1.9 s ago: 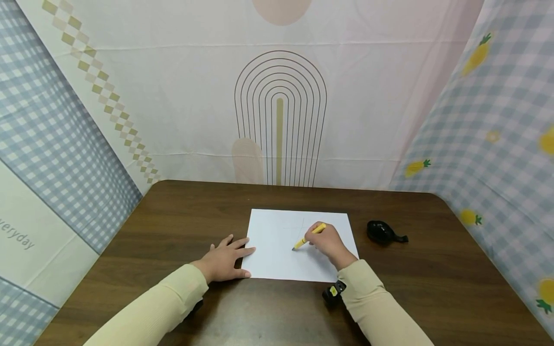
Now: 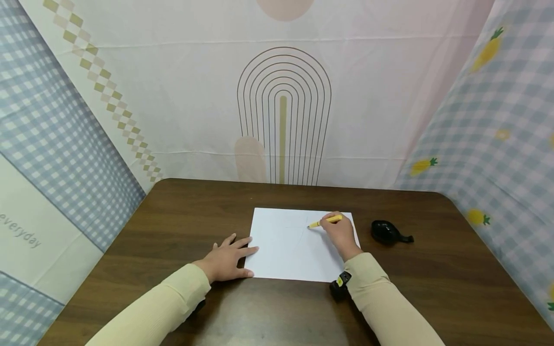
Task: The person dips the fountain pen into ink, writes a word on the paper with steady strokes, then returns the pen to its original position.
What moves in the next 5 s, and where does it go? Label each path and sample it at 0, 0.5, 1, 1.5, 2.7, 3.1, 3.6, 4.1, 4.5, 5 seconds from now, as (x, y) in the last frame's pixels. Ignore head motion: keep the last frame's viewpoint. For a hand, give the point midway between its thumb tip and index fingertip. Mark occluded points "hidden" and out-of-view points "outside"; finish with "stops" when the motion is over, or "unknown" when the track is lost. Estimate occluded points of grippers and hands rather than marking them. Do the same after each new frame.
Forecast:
yellow fountain pen: (325, 222) (323, 222) (326, 223) (329, 226) (337, 231) (339, 233) (343, 237) (345, 238) stops
right hand: (324, 221) (322, 221) (325, 222) (328, 225) (337, 232) (339, 233) (343, 237) (345, 239) stops

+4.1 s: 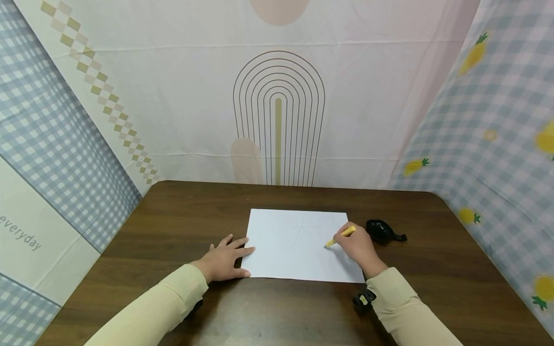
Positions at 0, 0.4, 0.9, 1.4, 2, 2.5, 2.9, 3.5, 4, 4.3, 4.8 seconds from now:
yellow fountain pen: (340, 237) (341, 238) (342, 239) (347, 233) (355, 229) (360, 228) (369, 225) (380, 224) (386, 225) (391, 226) (397, 227)
right hand: (340, 238) (341, 239) (342, 239) (345, 234) (352, 229) (358, 227) (369, 222) (382, 220) (388, 222) (394, 224) (399, 228)

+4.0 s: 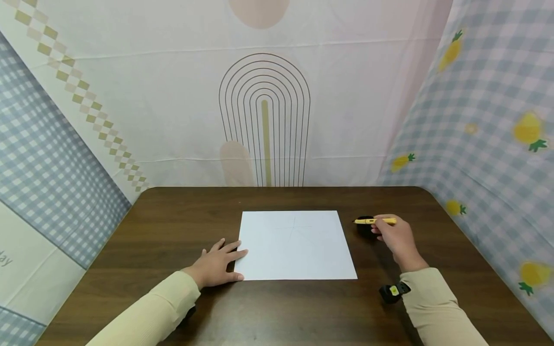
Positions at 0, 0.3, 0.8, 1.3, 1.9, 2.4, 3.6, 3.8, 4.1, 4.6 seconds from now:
yellow fountain pen: (376, 221) (380, 221) (386, 222) (390, 224) (394, 226) (398, 228) (397, 234) stops
right hand: (377, 218) (383, 219) (388, 223) (391, 226) (397, 229) (400, 230) (399, 237) (399, 239) stops

